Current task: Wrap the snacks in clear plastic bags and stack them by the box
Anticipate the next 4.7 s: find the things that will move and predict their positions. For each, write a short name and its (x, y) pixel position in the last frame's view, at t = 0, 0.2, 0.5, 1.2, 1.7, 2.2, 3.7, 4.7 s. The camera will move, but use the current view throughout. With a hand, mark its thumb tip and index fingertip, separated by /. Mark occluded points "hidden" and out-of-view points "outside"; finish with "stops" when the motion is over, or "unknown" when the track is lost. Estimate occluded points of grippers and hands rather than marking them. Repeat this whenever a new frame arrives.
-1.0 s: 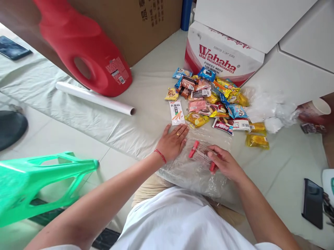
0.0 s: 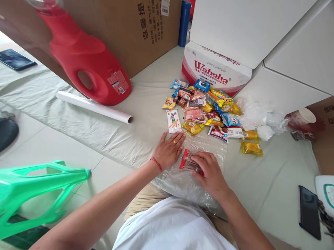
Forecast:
pink snack packet: (193, 114) (193, 114) (190, 114) (208, 141) (189, 162) (190, 161) (195, 162) (191, 161)
clear plastic bag: (194, 177) (192, 177) (194, 176) (192, 178) (190, 176) (191, 175) (196, 157) (191, 161)
left hand: (182, 147)/(188, 136) (182, 147)/(187, 136) (182, 147)/(187, 136) (182, 147)/(187, 136) (182, 148)/(186, 137) (177, 146)/(182, 134) (158, 146)/(165, 141) (188, 168)/(191, 169)
right hand: (193, 170)/(190, 158) (191, 163)/(191, 158) (195, 117)/(193, 111) (210, 143)/(209, 133) (189, 172)/(189, 154) (188, 182)/(188, 159) (224, 156)/(221, 152) (196, 168)/(184, 160)

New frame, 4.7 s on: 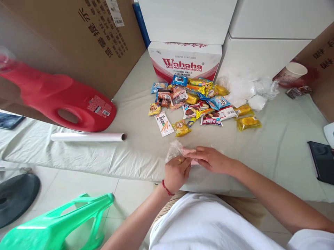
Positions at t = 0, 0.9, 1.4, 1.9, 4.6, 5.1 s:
pink snack packet: (190, 155) (191, 157) (191, 155) (194, 156) (303, 94) (303, 92)
clear plastic bag: (191, 154) (189, 157) (201, 156) (204, 157) (303, 94) (303, 92)
left hand: (189, 162)/(194, 161) (155, 150)/(158, 145) (190, 157)/(193, 160) (189, 156)/(178, 147) unknown
right hand: (197, 159)/(184, 156) (197, 169)/(186, 165) (194, 167)/(187, 166) (222, 164)/(216, 161) (308, 90)/(304, 91) (297, 100)/(292, 102)

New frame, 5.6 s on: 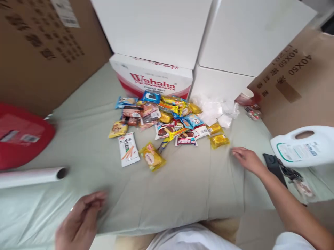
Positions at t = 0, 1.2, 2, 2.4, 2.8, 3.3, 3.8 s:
clear plastic bag: hidden (211, 95) (216, 122) (190, 151) (177, 159) (183, 161) (188, 170)
right hand: (233, 151)/(229, 149) (216, 95)/(221, 93) (219, 128)/(219, 128) (198, 152)/(197, 153) (187, 157)/(186, 156) (195, 164)/(192, 161) (198, 176)/(193, 175)

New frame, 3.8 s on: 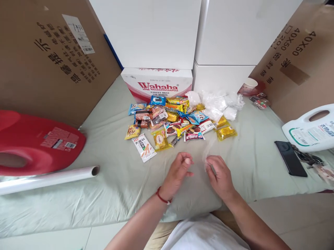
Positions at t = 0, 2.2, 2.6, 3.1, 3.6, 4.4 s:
clear plastic bag: (198, 160) (188, 173) (192, 170) (195, 171) (195, 177) (186, 174)
right hand: (208, 165)/(204, 165) (196, 172)/(196, 173) (194, 168)/(190, 175) (195, 173)/(192, 178) (192, 174)/(190, 178) (209, 180)/(202, 175)

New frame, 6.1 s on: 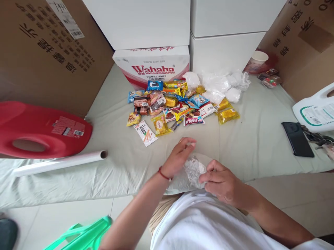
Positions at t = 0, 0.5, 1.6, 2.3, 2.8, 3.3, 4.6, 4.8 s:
clear plastic bag: (193, 172) (217, 180) (203, 150) (198, 146) (191, 143) (191, 143) (186, 152) (188, 153)
left hand: (197, 145)/(199, 145) (198, 168)/(194, 168) (191, 175)/(196, 174) (192, 161)/(197, 159) (192, 158)/(194, 156) (187, 156)/(191, 155) (138, 166)/(138, 166) (139, 188)/(140, 190)
right hand: (208, 183)/(208, 200) (232, 162)/(227, 157) (204, 152)/(200, 153) (205, 149)/(196, 152) (198, 156)/(199, 158) (198, 153)/(198, 156) (194, 172)/(190, 175) (177, 173)/(176, 176)

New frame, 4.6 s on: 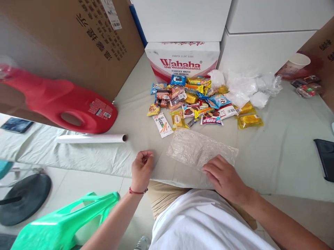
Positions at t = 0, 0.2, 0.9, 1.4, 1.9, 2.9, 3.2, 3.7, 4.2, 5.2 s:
clear plastic bag: (201, 150) (201, 151) (199, 155) (215, 154) (224, 156) (220, 154) (224, 158) (225, 156) (216, 155) (198, 151)
left hand: (154, 154)/(152, 154) (152, 175)/(152, 176) (176, 168)/(180, 170) (193, 154)/(191, 155) (196, 152)/(188, 148) (185, 143)/(184, 146) (189, 146)/(190, 146) (192, 149)/(192, 151) (186, 145)/(185, 149) (181, 140)/(180, 146)
right hand: (207, 171)/(202, 174) (188, 168)/(187, 172) (185, 155)/(189, 159) (194, 155)/(193, 157) (200, 160)/(192, 153) (203, 161)/(198, 161) (200, 156)/(195, 153) (194, 155)/(194, 150) (201, 154)/(200, 154) (209, 156)/(210, 157)

